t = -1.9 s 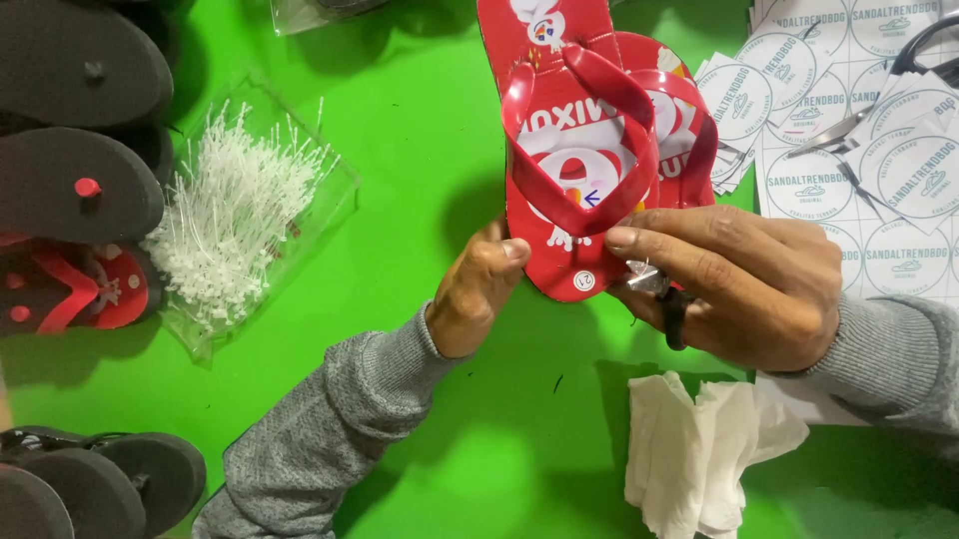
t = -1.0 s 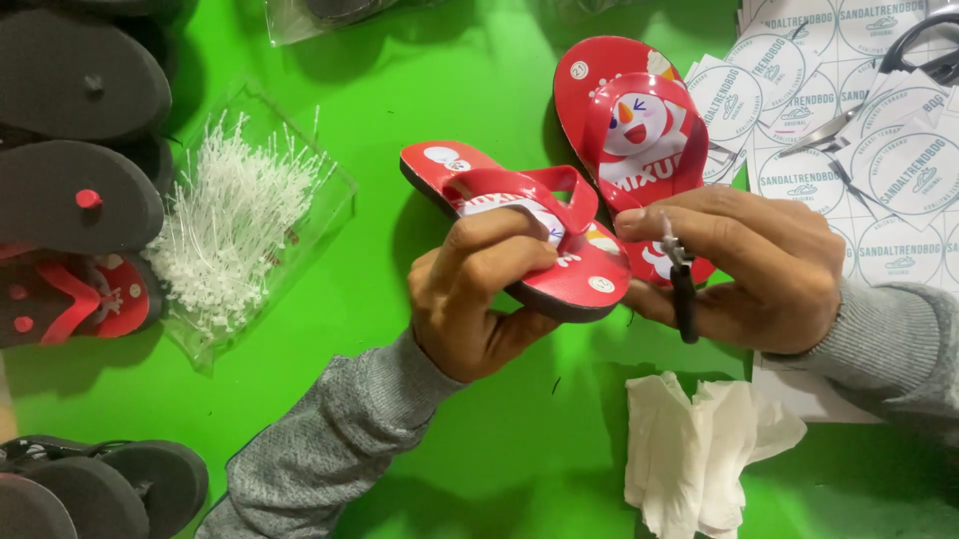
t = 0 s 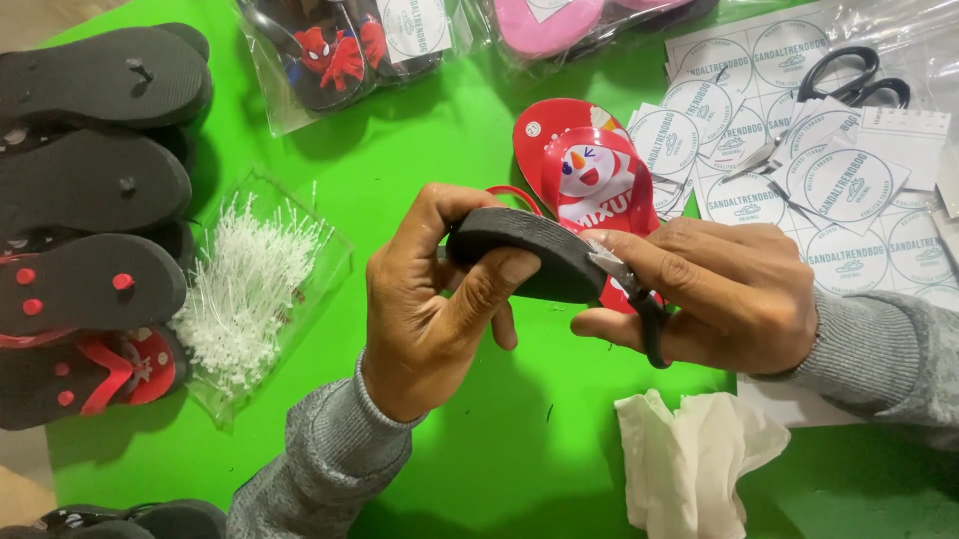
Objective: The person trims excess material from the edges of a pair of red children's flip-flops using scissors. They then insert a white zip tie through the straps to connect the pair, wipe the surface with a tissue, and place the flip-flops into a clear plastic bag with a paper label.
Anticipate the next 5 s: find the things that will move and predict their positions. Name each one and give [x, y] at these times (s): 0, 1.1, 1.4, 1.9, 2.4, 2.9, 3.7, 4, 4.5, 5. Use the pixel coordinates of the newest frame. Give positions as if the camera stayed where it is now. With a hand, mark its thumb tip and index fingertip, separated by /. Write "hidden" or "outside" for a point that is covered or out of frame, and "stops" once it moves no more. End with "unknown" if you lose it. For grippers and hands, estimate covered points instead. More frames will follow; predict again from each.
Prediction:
red children's flip-flop: [532, 247] [526, 253] [524, 253] [509, 250] [494, 247] [496, 248] [469, 222] [458, 216] [442, 206] [423, 194]
black-handled scissors: [637, 296] [638, 296] [637, 299] [633, 300] [630, 301] [628, 304] [621, 301] [616, 300] [612, 301] [607, 304]
left hand: [520, 256]/[500, 232] [540, 272]/[511, 243] [543, 272]/[519, 245] [550, 281]/[526, 244] [554, 281]/[524, 242] [560, 287]/[534, 246] [550, 285]/[523, 242] [549, 283]/[517, 248] stops
right hand: [577, 323]/[600, 237] [579, 331]/[595, 235] [578, 347]/[592, 240] [580, 346]/[589, 240] [580, 350]/[588, 243] [577, 360]/[586, 244] [588, 331]/[588, 254] [590, 327]/[579, 254] [590, 316]/[572, 253] [586, 333]/[566, 252]

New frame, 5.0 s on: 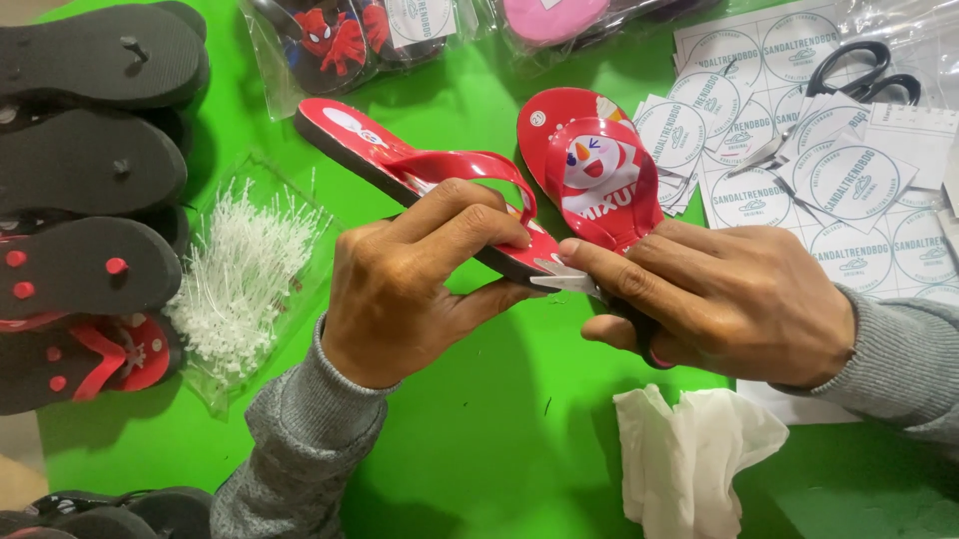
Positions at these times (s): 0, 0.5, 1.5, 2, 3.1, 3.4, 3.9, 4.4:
red children's flip-flop: [427, 183] [420, 178] [468, 135] [541, 195] [524, 257] [530, 268] [535, 271] [537, 277]
black-handled scissors: [611, 298] [608, 298] [634, 270] [623, 281] [637, 298] [643, 311] [649, 323] [649, 330]
left hand: [552, 269]/[527, 236] [557, 261]/[527, 239] [522, 267]/[483, 219] [454, 303]/[481, 238] [492, 221]/[463, 212] [506, 245]/[473, 221] [518, 269]/[483, 228] [527, 287]/[494, 244]
right hand: [588, 327]/[570, 245] [587, 316]/[567, 246] [586, 293]/[597, 210] [605, 294]/[594, 234] [595, 361]/[599, 244] [604, 390]/[598, 254] [604, 390]/[602, 269] [609, 388]/[601, 275]

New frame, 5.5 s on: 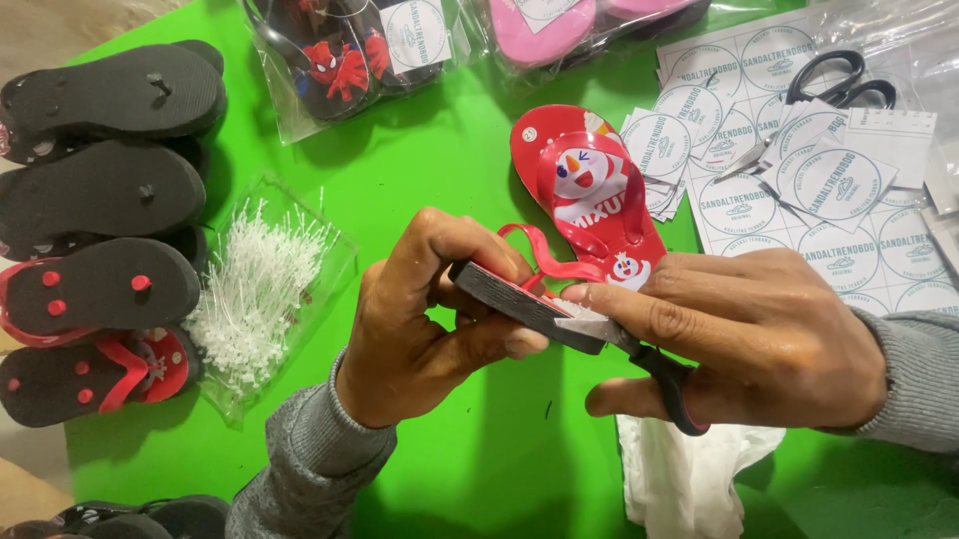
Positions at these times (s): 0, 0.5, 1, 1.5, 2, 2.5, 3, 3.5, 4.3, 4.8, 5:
red children's flip-flop: [524, 299] [520, 303] [523, 305] [521, 304] [517, 299] [508, 289] [503, 286] [487, 266] [471, 253] [462, 245] [462, 245]
black-handled scissors: [635, 350] [631, 348] [631, 348] [629, 348] [627, 346] [625, 349] [620, 347] [615, 342] [609, 342] stops
left hand: [538, 338]/[496, 274] [543, 345]/[497, 280] [547, 349]/[505, 283] [552, 353]/[512, 281] [553, 350]/[517, 286] [560, 348]/[525, 291] [561, 350]/[522, 295] [559, 335]/[524, 287] [561, 331]/[526, 290] [562, 317]/[528, 294] [562, 317]/[525, 295]
right hand: [598, 408]/[590, 291] [592, 389]/[581, 294] [592, 390]/[581, 294] [590, 389]/[578, 294] [589, 383]/[577, 296] [591, 390]/[572, 292] [592, 388]/[572, 296] [588, 387]/[567, 292] [583, 382]/[566, 293] [583, 380]/[565, 291] [589, 370]/[568, 289]

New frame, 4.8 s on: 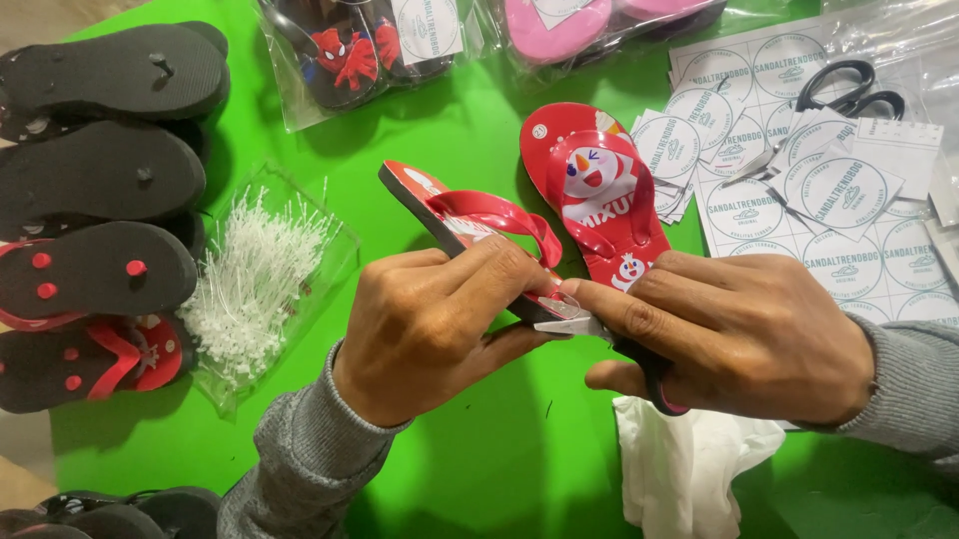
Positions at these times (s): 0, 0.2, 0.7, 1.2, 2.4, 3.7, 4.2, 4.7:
red children's flip-flop: [475, 240] [475, 239] [473, 239] [472, 238] [472, 230] [435, 228] [447, 233] [460, 233]
black-handled scissors: [617, 340] [617, 338] [615, 338] [614, 340] [658, 270] [603, 304] [603, 310] [602, 313]
left hand: [574, 315]/[540, 291] [574, 315]/[537, 292] [577, 318]/[538, 296] [576, 321]/[540, 295] [297, 201]/[372, 184] [505, 300]/[500, 231] [525, 300]/[518, 263] [539, 308]/[500, 250]
right hand: [591, 380]/[577, 289] [597, 369]/[579, 288] [592, 370]/[577, 289] [592, 371]/[577, 290] [620, 295]/[634, 214] [584, 334]/[560, 259] stops

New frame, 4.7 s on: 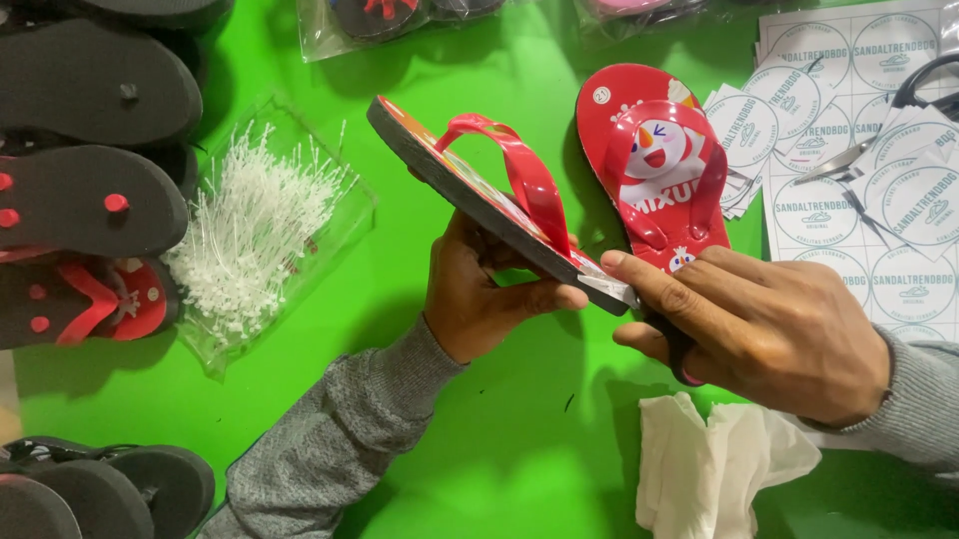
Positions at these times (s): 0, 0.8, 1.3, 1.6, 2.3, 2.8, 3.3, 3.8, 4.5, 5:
red children's flip-flop: [498, 205] [513, 216] [529, 228] [542, 221] [583, 215] [567, 211] [549, 213] [576, 244] [579, 247] [589, 252]
black-handled scissors: [650, 313] [647, 314] [652, 320] [660, 316] [689, 315] [704, 303] [689, 327] [708, 362] [726, 366] [729, 371]
left hand: [579, 300]/[538, 228] [604, 319]/[578, 261] [625, 332]/[600, 277] [626, 324]/[572, 229] [671, 344]/[617, 205] [650, 317]/[592, 207] [643, 320]/[584, 222] [663, 343]/[589, 226] [653, 332]/[580, 223] [644, 331]/[591, 199]
right hand: [621, 334]/[614, 256] [617, 329]/[618, 257] [646, 318]/[630, 263] [627, 356]/[650, 264] [666, 304]/[698, 209] [649, 324]/[697, 237] [634, 386]/[677, 269] [638, 399]/[689, 295] [657, 408]/[710, 295] [654, 423]/[722, 300]

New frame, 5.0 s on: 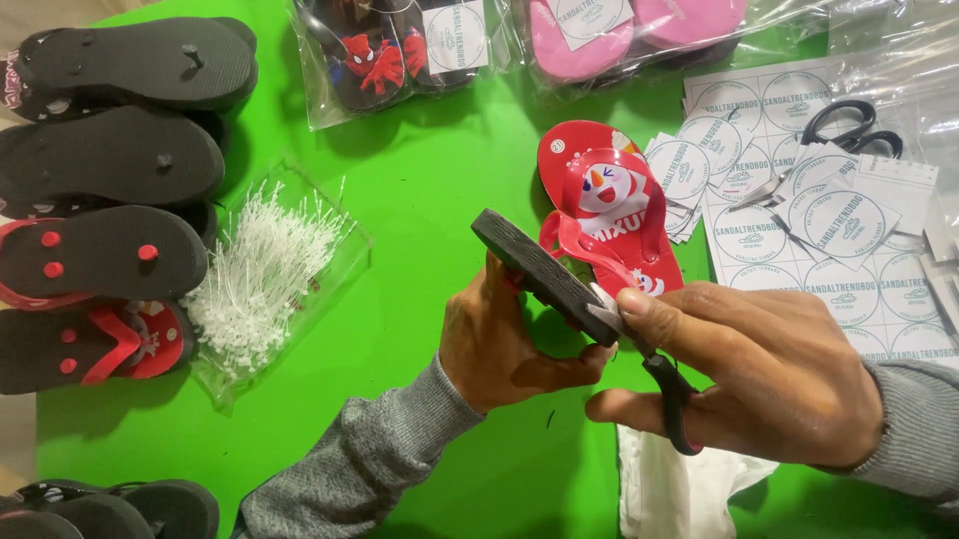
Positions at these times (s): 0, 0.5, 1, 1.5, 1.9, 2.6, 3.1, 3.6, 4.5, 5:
red children's flip-flop: [548, 275] [539, 272] [538, 273] [549, 282] [556, 288] [565, 295] [566, 298] stops
black-handled scissors: [653, 361] [650, 356] [649, 356] [648, 361] [654, 365] [665, 370] stops
left hand: [601, 342]/[546, 231] [595, 343]/[536, 242] [589, 339]/[534, 234] [597, 348]/[544, 231] [601, 350]/[542, 256] [594, 333]/[531, 270] [593, 327]/[519, 262] [588, 320]/[517, 261] [578, 307]/[516, 252] [575, 303]/[508, 246]
right hand: [603, 415]/[637, 300] [604, 410]/[621, 293] [603, 407]/[624, 298] [605, 406]/[623, 299] [605, 411]/[628, 298] [609, 432]/[639, 302] [613, 437]/[641, 307] [611, 432]/[642, 307] [609, 443]/[641, 308] [612, 446]/[637, 309]

